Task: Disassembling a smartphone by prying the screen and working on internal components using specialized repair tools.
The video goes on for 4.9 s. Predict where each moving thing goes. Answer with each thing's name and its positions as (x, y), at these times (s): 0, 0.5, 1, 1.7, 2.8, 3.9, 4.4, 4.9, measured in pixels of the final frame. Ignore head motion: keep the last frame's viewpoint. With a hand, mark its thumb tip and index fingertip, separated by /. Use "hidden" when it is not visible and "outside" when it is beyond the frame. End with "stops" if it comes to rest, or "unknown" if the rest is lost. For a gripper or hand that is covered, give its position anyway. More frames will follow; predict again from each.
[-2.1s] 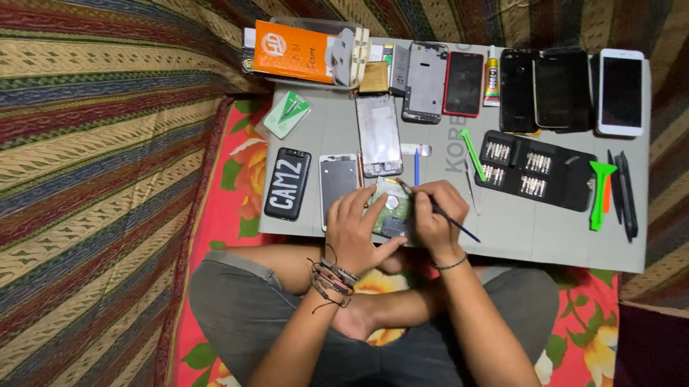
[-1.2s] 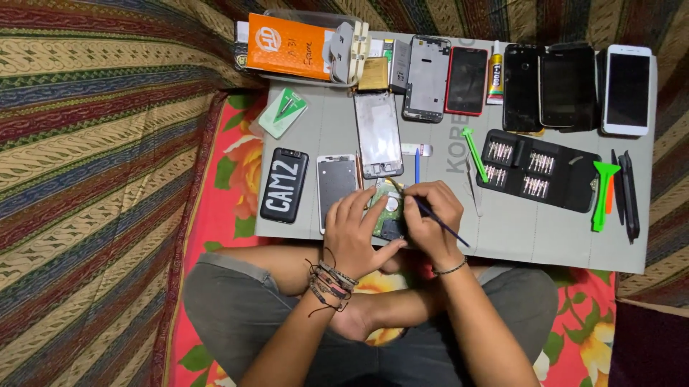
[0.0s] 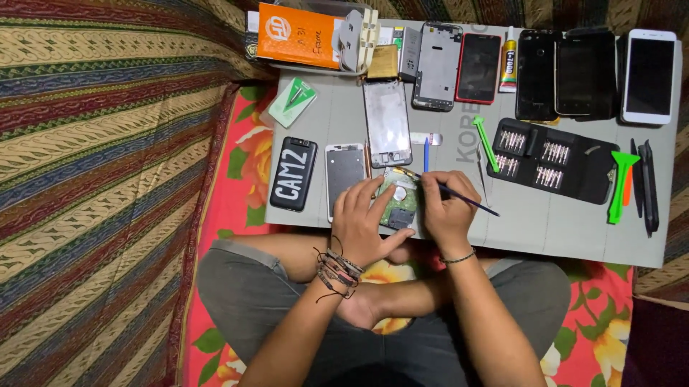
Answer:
thin dark-handled brush: (447, 190) (455, 192) (461, 191) (449, 201) (451, 191) (455, 193) (454, 200) (453, 200)
right hand: (428, 172)/(425, 180) (436, 172)/(431, 185) (443, 170)/(438, 183) (428, 183)/(426, 185) (432, 173)/(427, 182) (437, 174)/(433, 185) (430, 180)/(436, 177) (429, 181)/(432, 179)

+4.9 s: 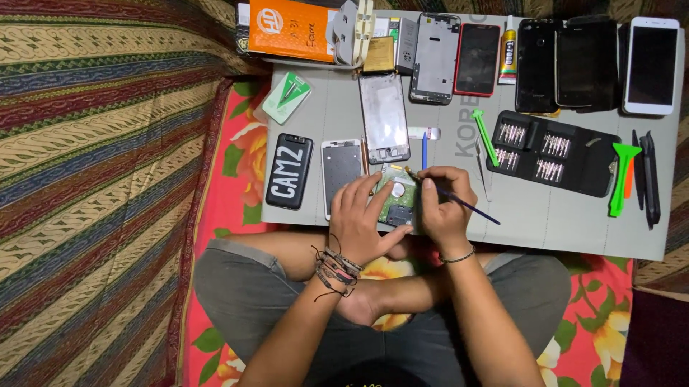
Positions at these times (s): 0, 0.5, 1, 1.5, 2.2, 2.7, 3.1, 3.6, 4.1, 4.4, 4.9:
thin dark-handled brush: (452, 197) (457, 188) (462, 192) (479, 196) (470, 193) (464, 194) (462, 195) (453, 196) (454, 196) (459, 188) (455, 187)
right hand: (427, 177)/(431, 175) (436, 171)/(436, 173) (442, 172)/(437, 174) (463, 173)/(455, 169) (454, 171)/(445, 170) (449, 170)/(442, 167) (442, 175)/(435, 172) (432, 175)/(425, 173) (432, 178)/(442, 164) (437, 171)/(447, 158) (433, 170)/(440, 155)

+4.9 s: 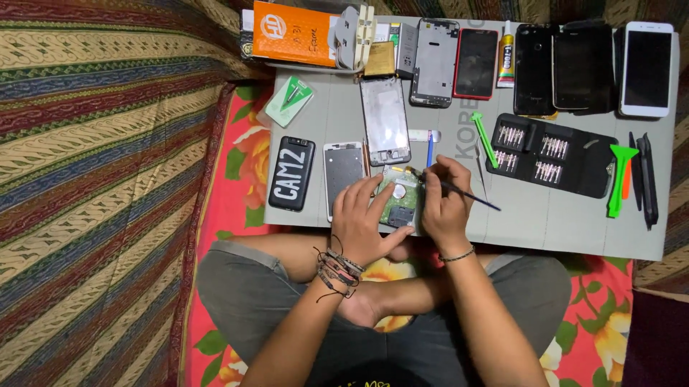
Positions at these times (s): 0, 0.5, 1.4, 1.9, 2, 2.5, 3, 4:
thin dark-handled brush: (454, 189) (457, 195) (453, 194) (454, 199) (449, 197) (442, 185) (437, 159) (443, 166)
right hand: (432, 172)/(439, 158) (434, 177)/(441, 165) (432, 176)/(434, 167) (431, 180)/(439, 168) (427, 180)/(434, 168) (412, 170)/(414, 166) (412, 158)/(412, 152) (419, 161)/(418, 158)

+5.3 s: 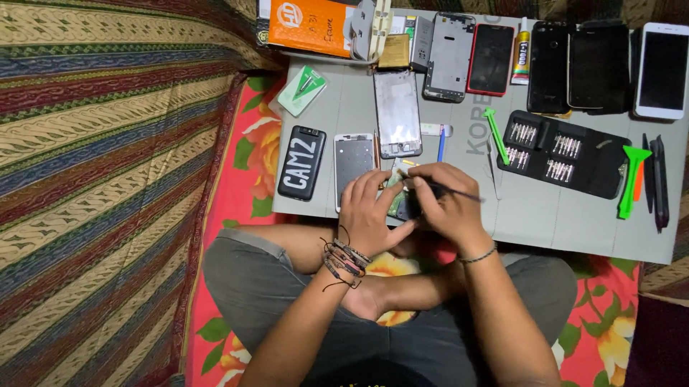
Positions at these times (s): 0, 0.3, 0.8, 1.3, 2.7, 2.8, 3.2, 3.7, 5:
thin dark-handled brush: (439, 186) (460, 204) (460, 220) (456, 223) (461, 232) (460, 233) (468, 229) (474, 229) (463, 225)
right hand: (415, 179)/(409, 174) (432, 196)/(425, 191) (435, 201)/(426, 196) (430, 206)/(421, 201) (439, 215)/(431, 205) (439, 219)/(429, 209) (435, 217)/(429, 212) (443, 214)/(436, 208) (433, 213)/(426, 207)

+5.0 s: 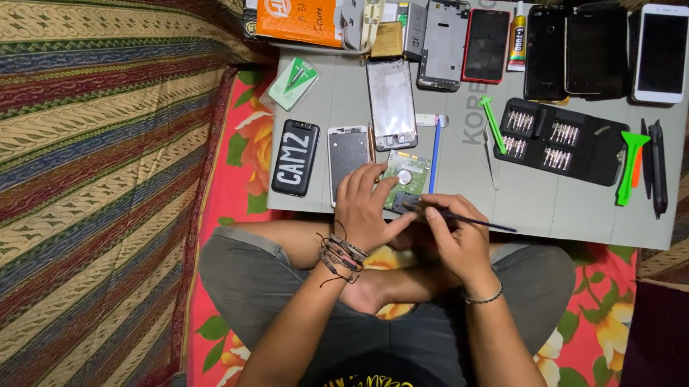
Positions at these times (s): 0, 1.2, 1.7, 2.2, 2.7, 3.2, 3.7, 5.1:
thin dark-handled brush: (461, 218) (472, 222) (470, 223) (470, 226) (471, 229) (474, 230) (472, 228) (466, 234)
left hand: (418, 211)/(397, 178) (418, 213)/(398, 177) (419, 213)/(397, 177) (418, 212)/(397, 176) (418, 211)/(397, 176) (418, 211)/(397, 176) (417, 211)/(399, 176) (404, 212)/(399, 175)
right hand: (429, 207)/(422, 200) (444, 207)/(435, 201) (447, 210)/(436, 206) (441, 216)/(433, 210) (441, 218)/(432, 213) (444, 216)/(436, 210) (447, 211)/(438, 205) (443, 219)/(432, 220)

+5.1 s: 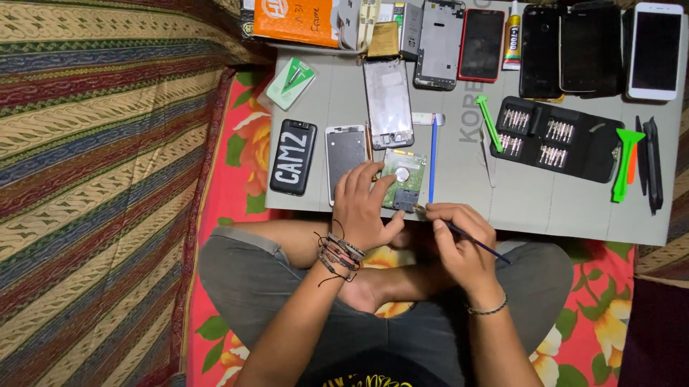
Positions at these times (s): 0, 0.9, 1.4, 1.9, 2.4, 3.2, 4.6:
thin dark-handled brush: (462, 233) (440, 232) (444, 226) (451, 216) (451, 215) (472, 187) (443, 198)
right hand: (439, 218)/(428, 220) (414, 219)/(405, 219) (417, 212)/(406, 211) (427, 200)/(418, 197) (429, 199)/(420, 195) (442, 176)/(435, 175) (421, 186)/(412, 183)

